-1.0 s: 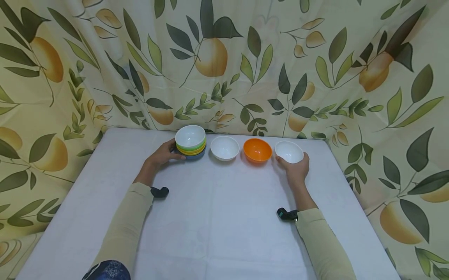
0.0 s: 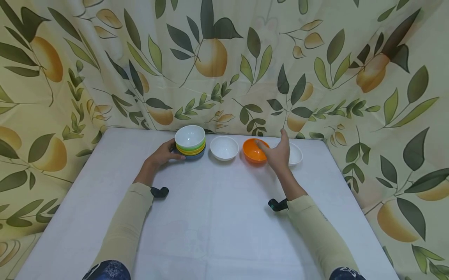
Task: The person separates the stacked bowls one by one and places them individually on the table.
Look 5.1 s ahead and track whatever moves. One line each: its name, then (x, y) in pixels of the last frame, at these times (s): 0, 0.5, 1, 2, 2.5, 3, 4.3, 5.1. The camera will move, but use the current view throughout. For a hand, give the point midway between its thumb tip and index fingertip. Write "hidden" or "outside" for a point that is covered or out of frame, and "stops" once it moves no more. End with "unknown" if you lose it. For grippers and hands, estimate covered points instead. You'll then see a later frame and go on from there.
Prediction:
white plastic bowl: (190, 137) (190, 137) (190, 137) (189, 137) (190, 132) (193, 131) (204, 164) (205, 173)
right hand: (277, 134) (232, 128) (212, 129) (200, 137) (202, 131) (206, 130) (214, 164) (217, 171)

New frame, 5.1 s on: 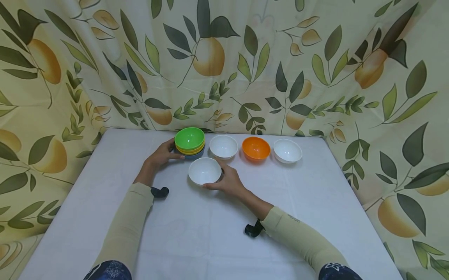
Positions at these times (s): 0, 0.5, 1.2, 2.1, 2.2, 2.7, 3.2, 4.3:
right hand: (217, 171) (217, 171) (217, 171) (217, 171) (217, 171) (223, 165) (214, 138) (198, 139)

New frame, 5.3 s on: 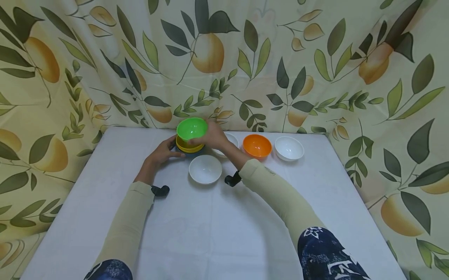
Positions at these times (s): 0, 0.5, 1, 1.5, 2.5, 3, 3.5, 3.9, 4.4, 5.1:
green plastic bowl: (192, 129) (193, 130) (200, 134) (213, 140) (237, 157) (239, 165) (241, 170) stops
right hand: (202, 130) (204, 130) (210, 133) (222, 139) (246, 157) (249, 165) (250, 170) (251, 172) stops

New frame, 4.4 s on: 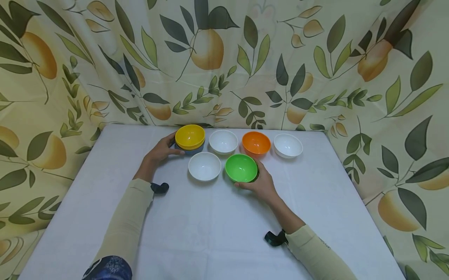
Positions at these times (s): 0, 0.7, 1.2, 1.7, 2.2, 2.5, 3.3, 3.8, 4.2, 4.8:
right hand: (251, 170) (252, 170) (253, 170) (254, 169) (256, 162) (248, 155) (225, 140) (213, 133) (209, 130) (204, 130)

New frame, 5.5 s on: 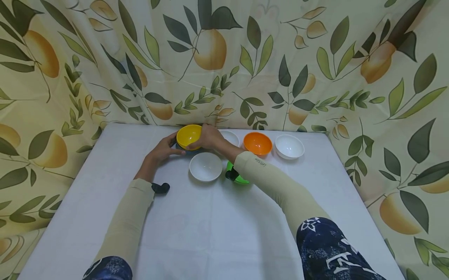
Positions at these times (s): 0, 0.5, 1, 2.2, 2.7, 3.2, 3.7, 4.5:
yellow plastic bowl: (190, 136) (190, 136) (190, 136) (190, 133) (191, 130) (193, 132) (202, 136) (220, 146)
right hand: (203, 138) (202, 139) (202, 139) (200, 133) (202, 131) (205, 131) (212, 136) (229, 146)

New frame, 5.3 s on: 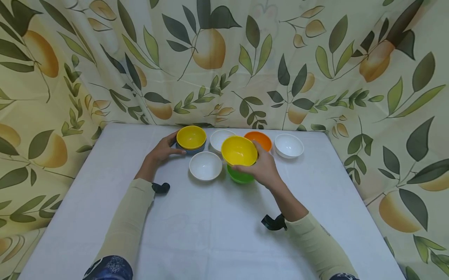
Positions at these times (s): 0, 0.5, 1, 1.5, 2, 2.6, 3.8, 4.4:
yellow plastic bowl: (239, 152) (251, 158) (266, 160) (278, 165) (278, 169) stops
right hand: (249, 153) (260, 158) (274, 161) (285, 167) (286, 171) (287, 171) (288, 173) (292, 169)

